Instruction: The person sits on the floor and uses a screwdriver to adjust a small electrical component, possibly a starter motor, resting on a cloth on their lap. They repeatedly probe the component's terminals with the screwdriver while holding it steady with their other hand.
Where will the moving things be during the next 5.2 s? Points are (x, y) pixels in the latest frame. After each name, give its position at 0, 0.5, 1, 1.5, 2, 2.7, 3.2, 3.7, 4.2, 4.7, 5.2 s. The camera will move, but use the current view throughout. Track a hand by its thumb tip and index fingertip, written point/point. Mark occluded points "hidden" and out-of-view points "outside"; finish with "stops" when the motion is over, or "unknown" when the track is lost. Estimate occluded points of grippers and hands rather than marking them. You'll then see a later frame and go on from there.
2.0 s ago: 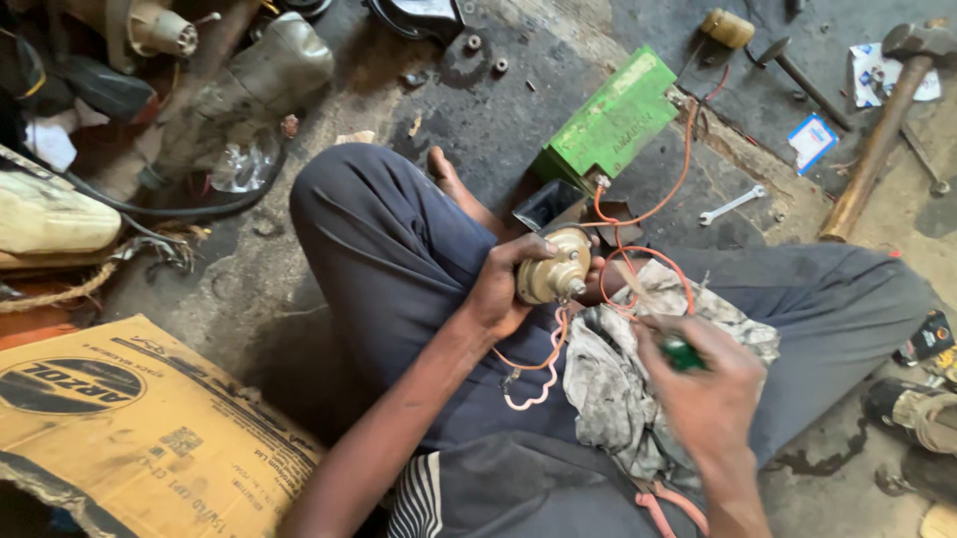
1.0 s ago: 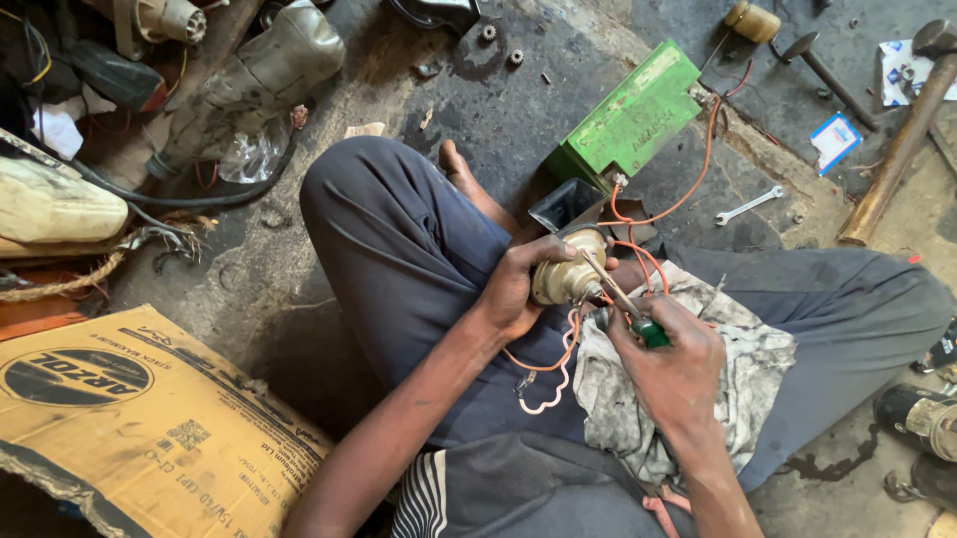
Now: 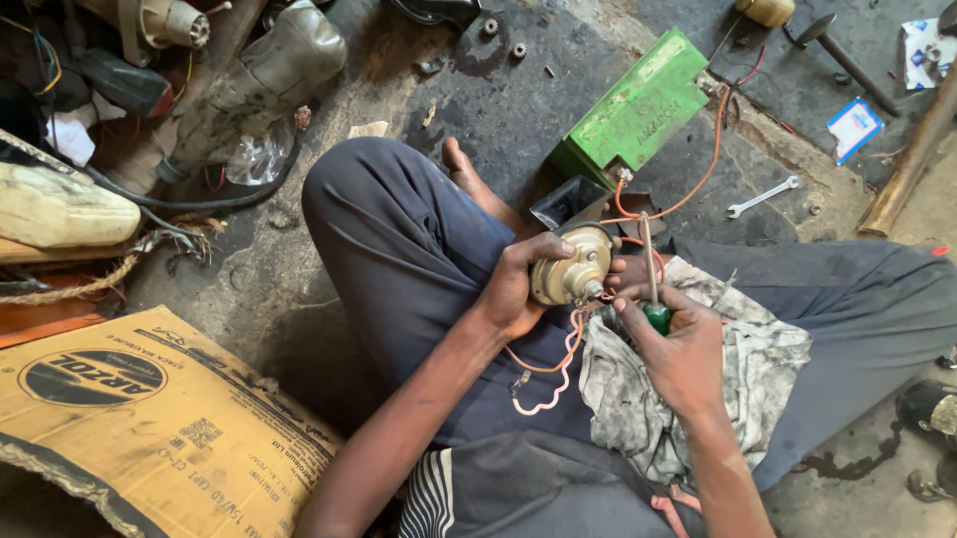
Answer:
brass and black electric horn: (571, 263) (568, 261) (570, 260) (570, 260) (572, 266) (583, 260) (585, 262) (589, 263) (599, 264) (600, 273) (585, 265)
green-handled screwdriver: (653, 288) (652, 302) (635, 319) (641, 317) (709, 295) (724, 357) (710, 346) (713, 347) (712, 340) (666, 388) (750, 389)
orange test lead wire: (652, 254) (658, 257) (656, 266) (656, 264) (680, 245) (729, 237) stops
left hand: (563, 245)/(609, 243) (558, 240)/(609, 241) (561, 243)/(604, 242) (563, 243)/(607, 241) (569, 250)/(610, 247) (586, 257)/(609, 232) (590, 252)/(611, 228) (594, 253)/(614, 225) (609, 267)/(596, 272) (606, 304)/(613, 228) (598, 281)/(600, 237)
right hand: (620, 306)/(618, 300) (627, 315)/(627, 301) (625, 335)/(624, 319) (629, 337)/(633, 322) (681, 319)/(678, 308) (738, 399)/(740, 346) (721, 377)/(735, 337) (723, 378)/(733, 340) (736, 381)/(725, 341) (702, 404)/(666, 384) (730, 388)/(723, 374)

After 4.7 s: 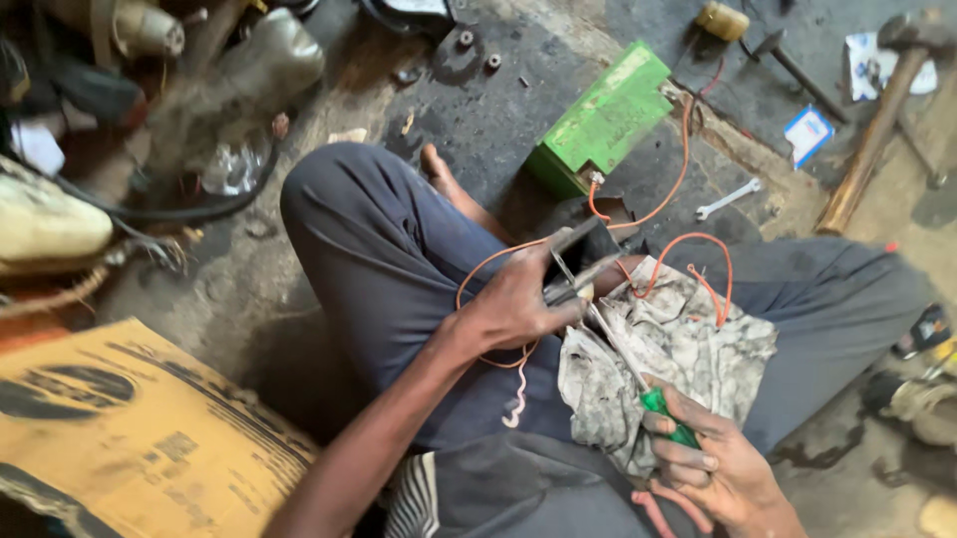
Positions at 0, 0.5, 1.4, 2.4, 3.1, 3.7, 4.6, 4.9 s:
brass and black electric horn: (576, 275) (562, 267) (537, 255) (541, 262) (528, 249) (608, 149) (567, 87) (561, 89)
green-handled screwdriver: (643, 386) (721, 383) (640, 305) (622, 297) (676, 309) (678, 257) (683, 159) (676, 162)
orange test lead wire: (694, 236) (694, 236) (620, 239) (607, 244) (603, 256) (684, 242) stops
left hand: (582, 304)/(587, 231) (575, 282)/(576, 240) (529, 236)/(572, 238) (534, 248)/(564, 242) (511, 230)/(556, 214) (594, 118)/(656, 122) (559, 56)/(593, 60) (556, 59)/(595, 68)
right hand: (677, 400)/(643, 382) (703, 383)/(695, 369) (611, 310)/(623, 297) (589, 300)/(589, 282) (626, 297)/(626, 281) (843, 320)/(854, 297) (703, 186)/(697, 153) (697, 184)/(687, 155)

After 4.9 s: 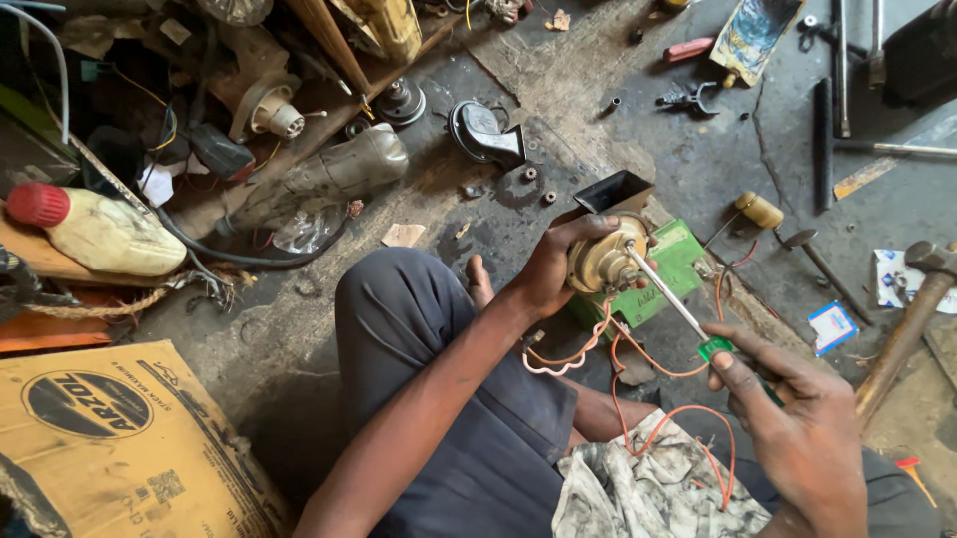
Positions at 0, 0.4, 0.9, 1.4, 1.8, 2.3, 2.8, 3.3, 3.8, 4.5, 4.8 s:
brass and black electric horn: (607, 245) (611, 247) (653, 265) (642, 284) (630, 271) (623, 261) (613, 250) (612, 253) (612, 252) (613, 255) (622, 256)
green-handled screwdriver: (703, 336) (713, 338) (761, 371) (654, 414) (765, 463) (713, 471) (685, 307) (670, 306) (667, 303) (663, 304) (658, 307)
orange test lead wire: (694, 408) (694, 408) (694, 408) (694, 408) (694, 408) (694, 415) (604, 394) (589, 395) stops
left hand: (607, 221)/(640, 234) (611, 226)/(636, 225) (670, 277)/(667, 255) (647, 301)/(643, 282) (637, 268)/(652, 255) (627, 244)/(649, 227) (610, 222)/(642, 234) (609, 229)/(639, 236) (610, 229)/(638, 239) (612, 231)/(631, 225) (625, 241)/(642, 235)
right hand: (721, 364)/(715, 332) (723, 366)/(729, 327) (800, 440)/(779, 381) (677, 435)/(651, 421) (751, 488)/(767, 475) (704, 485)/(721, 470) (665, 315)/(671, 296) (650, 314)/(657, 300) (648, 314)/(654, 297) (646, 315)/(651, 298) (647, 317)/(657, 305)

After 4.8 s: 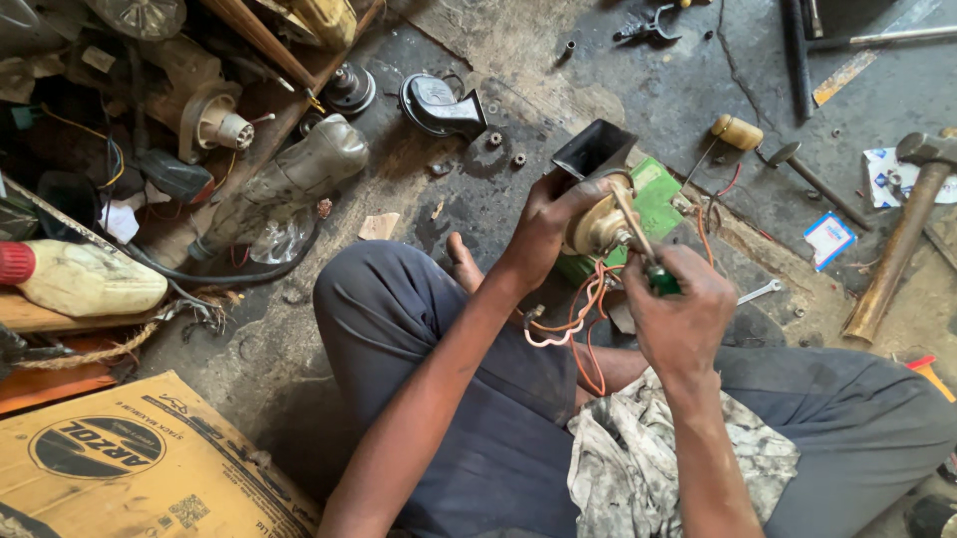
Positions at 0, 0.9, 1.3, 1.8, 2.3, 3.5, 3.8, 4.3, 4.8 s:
green-handled screwdriver: (643, 247) (643, 245) (645, 245) (638, 246) (646, 247) (675, 248) (644, 247) (639, 246) (732, 382)
orange test lead wire: (588, 347) (586, 347) (582, 349) (582, 348) (578, 348) (583, 348) (576, 346) (578, 343) (657, 351)
left hand: (598, 186)/(615, 177) (598, 183)/(613, 174) (594, 181)/(610, 172) (591, 182)/(611, 183) (595, 177)/(611, 174) (578, 168)/(608, 181) (582, 173)/(601, 176) (579, 169)/(600, 177) (589, 169)/(612, 184)
right hand: (633, 259)/(641, 244) (631, 260)/(642, 250) (633, 257)/(643, 252) (630, 257)/(639, 254) (632, 257)/(636, 243) (650, 254)/(655, 238) (627, 253)/(634, 246) (628, 252)/(638, 258) (718, 375)/(727, 355)

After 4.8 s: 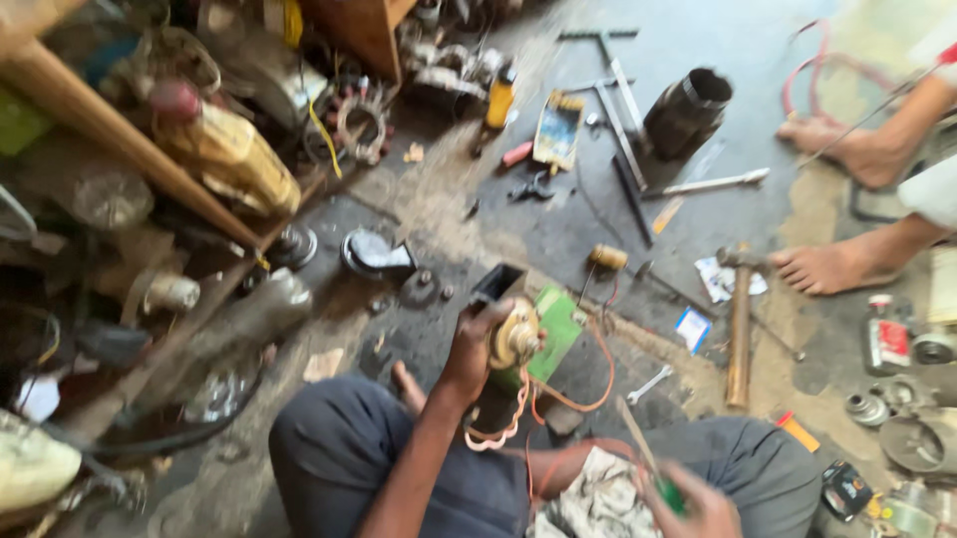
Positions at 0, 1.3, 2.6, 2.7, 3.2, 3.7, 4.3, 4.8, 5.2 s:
brass and black electric horn: (510, 323) (528, 327) (525, 326) (522, 329) (510, 323) (490, 330) (497, 326) stops
green-handled screwdriver: (655, 466) (612, 406) (610, 408) (587, 422) (596, 385) (697, 473) (590, 384) (573, 359) (571, 358)
orange test lead wire: (576, 445) (576, 445) (576, 445) (576, 445) (576, 445) (576, 445) (537, 433) stops
left hand: (505, 301)/(525, 310) (527, 311)/(545, 312) (533, 328)/(541, 313) (531, 337)/(537, 325) (531, 318)/(532, 303) (480, 297)/(514, 283) (483, 306)/(519, 290) (486, 315)/(516, 295) (487, 314)/(516, 295)
right hand: (642, 461)/(646, 441) (630, 430)/(619, 401) (629, 414)/(611, 390) (600, 424)/(584, 406) (604, 405)/(598, 369) (678, 501)/(681, 495) (578, 398)/(583, 390) (565, 374)/(571, 364) (564, 375)/(575, 367)

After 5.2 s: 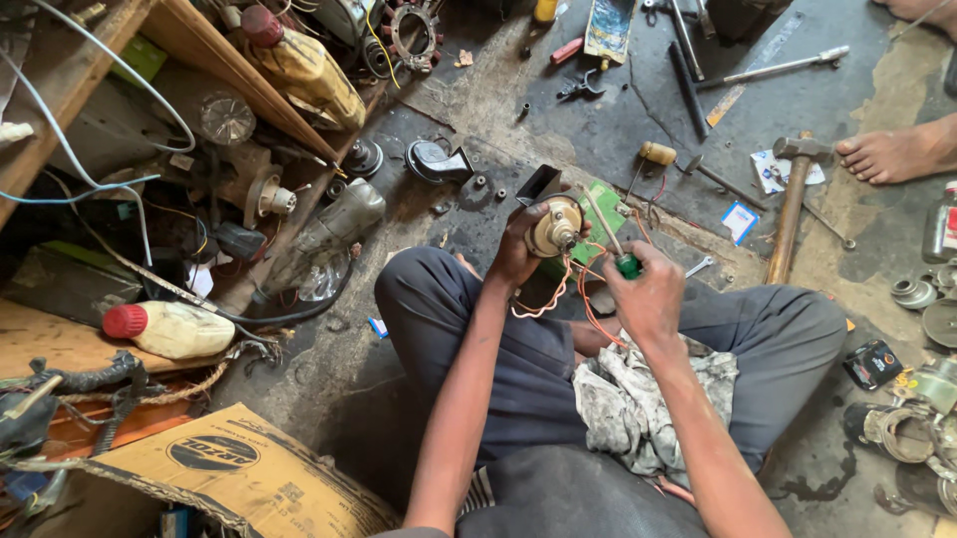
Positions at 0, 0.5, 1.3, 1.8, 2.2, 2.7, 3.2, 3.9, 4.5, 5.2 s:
brass and black electric horn: (553, 220) (553, 220) (555, 223) (562, 222) (564, 222) (573, 220) (574, 223) (574, 224) (577, 224) (581, 237)
green-handled screwdriver: (616, 245) (617, 245) (620, 244) (688, 400) (696, 354) (647, 286) (642, 281) (640, 282) (644, 290) (670, 307)
orange test lead wire: (585, 296) (582, 296) (581, 294) (605, 341) stops
left hand: (540, 208)/(567, 191) (540, 209)/(566, 192) (552, 212)/(568, 194) (567, 227)/(563, 195) (556, 208)/(581, 207) (563, 211)/(581, 201) (572, 215)/(584, 207) (568, 214)/(583, 201) (580, 225)/(590, 213) (582, 237)/(592, 224)
right hand: (609, 260)/(620, 253) (607, 258)/(613, 250) (605, 256)/(610, 249) (692, 420)/(692, 395) (695, 378)/(702, 350) (653, 303)/(645, 275) (649, 296)/(641, 273) (649, 295)/(641, 276) (666, 295)/(635, 288) (683, 335)/(683, 313)

